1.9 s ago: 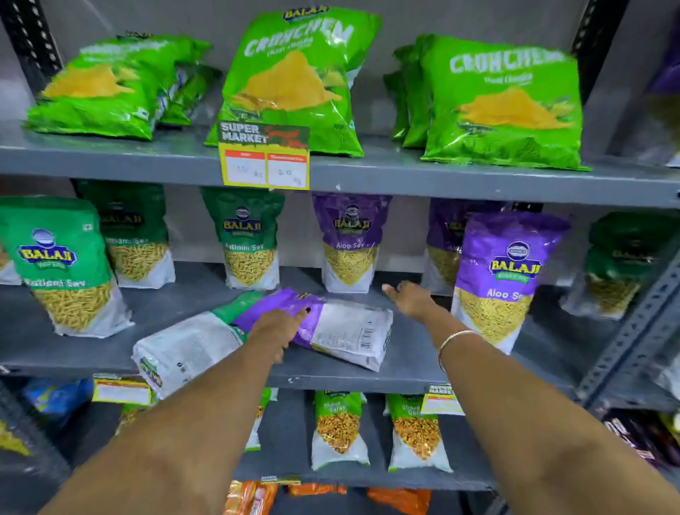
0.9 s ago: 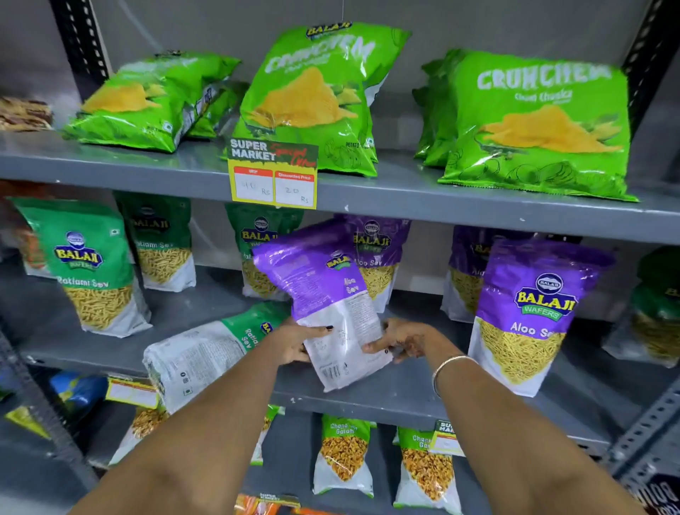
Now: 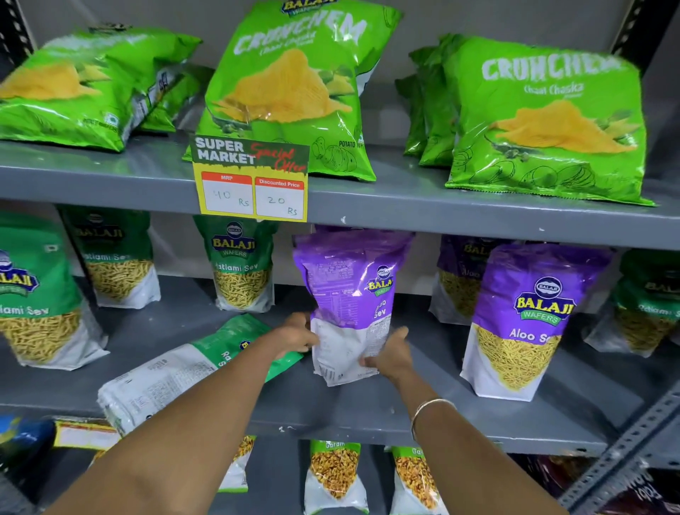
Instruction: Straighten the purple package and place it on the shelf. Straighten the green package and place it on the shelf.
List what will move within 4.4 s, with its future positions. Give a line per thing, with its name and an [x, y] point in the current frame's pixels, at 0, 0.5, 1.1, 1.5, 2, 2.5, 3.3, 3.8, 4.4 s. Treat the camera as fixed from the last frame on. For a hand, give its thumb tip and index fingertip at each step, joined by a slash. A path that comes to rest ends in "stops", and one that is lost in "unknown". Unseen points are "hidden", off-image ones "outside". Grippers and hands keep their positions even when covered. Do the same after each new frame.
purple Aloo Sev pouch: [351, 305] [352, 310] [360, 304] [356, 303] [371, 302] stops
green Ratlami Sev pouch: [191, 374] [191, 374] [191, 374] [191, 374] [210, 378] [172, 389] [204, 297] [194, 299] [206, 296]
left hand: [314, 344]/[323, 335] [340, 344]/[325, 317] [334, 344]/[318, 313] [338, 340]/[320, 320] [245, 330]/[237, 323] [173, 364]/[177, 374] [189, 334]/[183, 316] [169, 332]/[180, 331] [199, 339]/[195, 295]
right hand: [362, 362]/[390, 338] [349, 370]/[358, 338] [379, 342]/[383, 327] [366, 348]/[368, 317] [337, 369]/[342, 377] [195, 384]/[192, 383] [218, 326]/[235, 304] [217, 326]/[223, 332] [205, 349]/[240, 323]

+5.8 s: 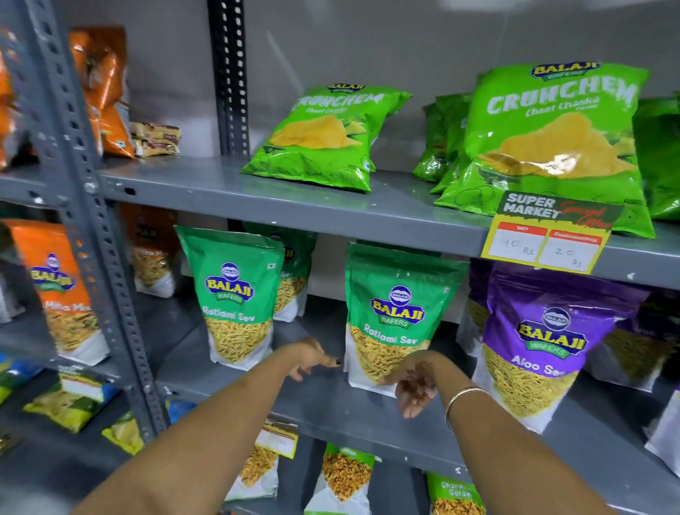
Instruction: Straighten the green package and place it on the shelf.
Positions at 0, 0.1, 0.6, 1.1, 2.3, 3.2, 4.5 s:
green Ratlami Sev pouch: [395, 321] [395, 321] [395, 321] [395, 321] [395, 321] [389, 344] [361, 349]
green Ratlami Sev pouch: [234, 297] [234, 297] [237, 295] [219, 315] [209, 317] stops
left hand: [332, 362]/[315, 357] [294, 364]/[276, 364] [220, 346]/[220, 324] [203, 368]/[204, 343] [287, 395]/[278, 401] [355, 388]/[341, 369] [473, 429]/[459, 430]
right hand: [378, 388]/[394, 397] [348, 380]/[364, 390] [239, 349]/[255, 325] [215, 371]/[244, 344] [354, 391]/[369, 395] [389, 395]/[418, 374] [535, 413]/[558, 403]

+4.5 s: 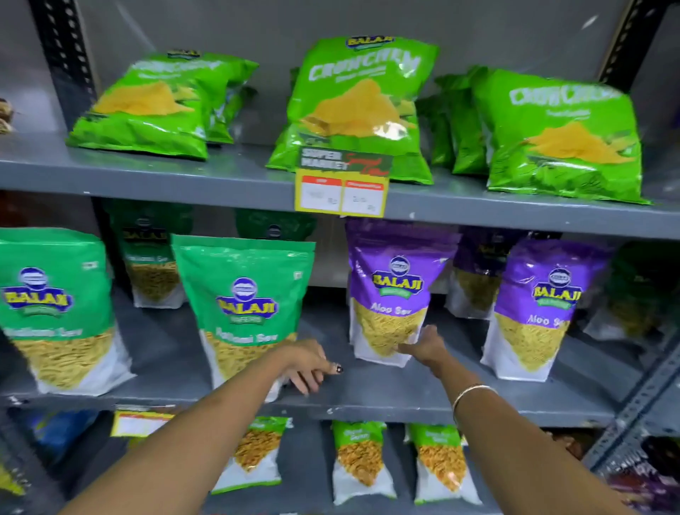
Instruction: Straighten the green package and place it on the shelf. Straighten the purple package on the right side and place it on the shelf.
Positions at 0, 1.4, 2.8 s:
purple Aloo Sev pouch: [395, 295] [397, 322] [381, 319]
purple Aloo Sev pouch: [542, 308] [542, 308] [522, 307]
left hand: [337, 372]/[327, 375] [389, 372]/[355, 344] [516, 361]/[486, 342]
right hand: [392, 349]/[413, 338] [412, 371]/[413, 350] [548, 365]/[540, 341]

